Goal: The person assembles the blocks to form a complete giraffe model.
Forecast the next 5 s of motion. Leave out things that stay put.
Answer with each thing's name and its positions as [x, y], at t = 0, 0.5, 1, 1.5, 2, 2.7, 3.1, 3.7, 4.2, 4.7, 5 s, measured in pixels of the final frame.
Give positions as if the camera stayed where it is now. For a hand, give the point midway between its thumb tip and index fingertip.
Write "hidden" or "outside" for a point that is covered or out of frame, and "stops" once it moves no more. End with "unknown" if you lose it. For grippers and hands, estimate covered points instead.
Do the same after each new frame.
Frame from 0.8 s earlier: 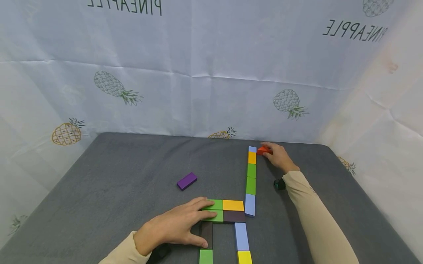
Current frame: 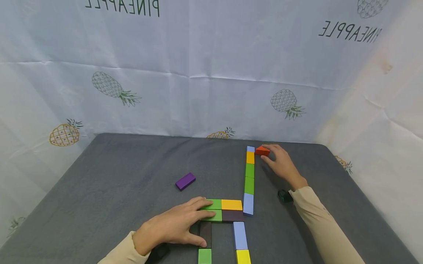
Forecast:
purple rectangular block: [186, 181] [186, 181] [186, 181] [186, 181] [186, 181] [187, 181] [185, 191] [187, 203] [190, 205] stops
right hand: [264, 152] [258, 162] [248, 178] [236, 200] [231, 217] [229, 222] unknown

